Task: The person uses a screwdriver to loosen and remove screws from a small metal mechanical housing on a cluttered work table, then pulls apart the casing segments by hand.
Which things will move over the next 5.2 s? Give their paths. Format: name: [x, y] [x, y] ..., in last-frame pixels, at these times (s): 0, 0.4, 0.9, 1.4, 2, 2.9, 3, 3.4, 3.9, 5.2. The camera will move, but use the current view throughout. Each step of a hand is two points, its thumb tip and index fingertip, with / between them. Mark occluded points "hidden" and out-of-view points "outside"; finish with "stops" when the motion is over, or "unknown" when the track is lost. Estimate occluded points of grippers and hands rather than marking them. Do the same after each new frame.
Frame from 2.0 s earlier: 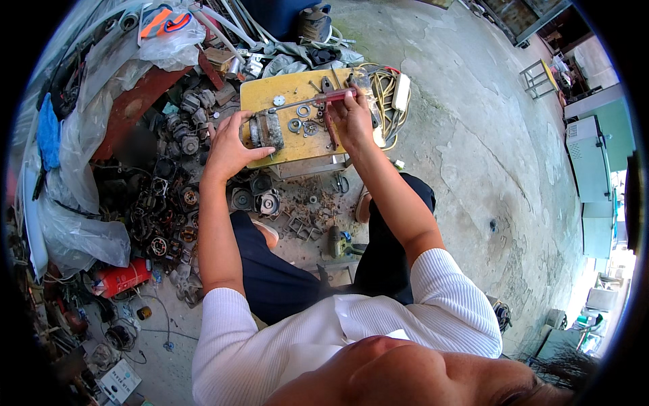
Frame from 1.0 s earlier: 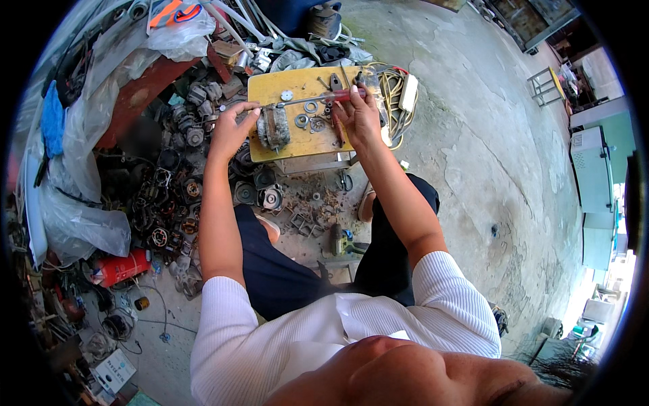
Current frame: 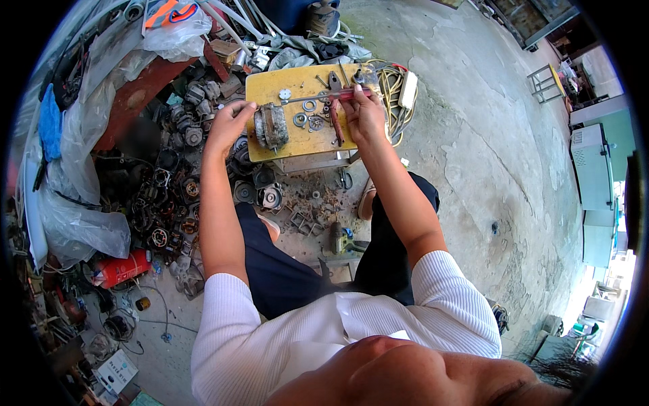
red-handled screwdriver: [328, 96] [357, 116] [311, 131] [307, 134] [336, 107] [328, 123] [329, 123] [330, 121] [328, 119] [327, 116]
left hand: [254, 104]/[255, 107] [255, 107]/[254, 107] [257, 109]/[255, 108] [257, 111]/[255, 109] [261, 115]/[254, 108] [268, 146]/[258, 109] stops
right hand: [359, 85]/[355, 86] [363, 77]/[355, 75] [279, 105]/[284, 108] [283, 102]/[287, 106] [353, 61]/[336, 78] [356, 103]/[344, 105] [353, 104]/[343, 103] [355, 104]/[346, 101] [366, 95]/[349, 103] [366, 101]/[359, 94]

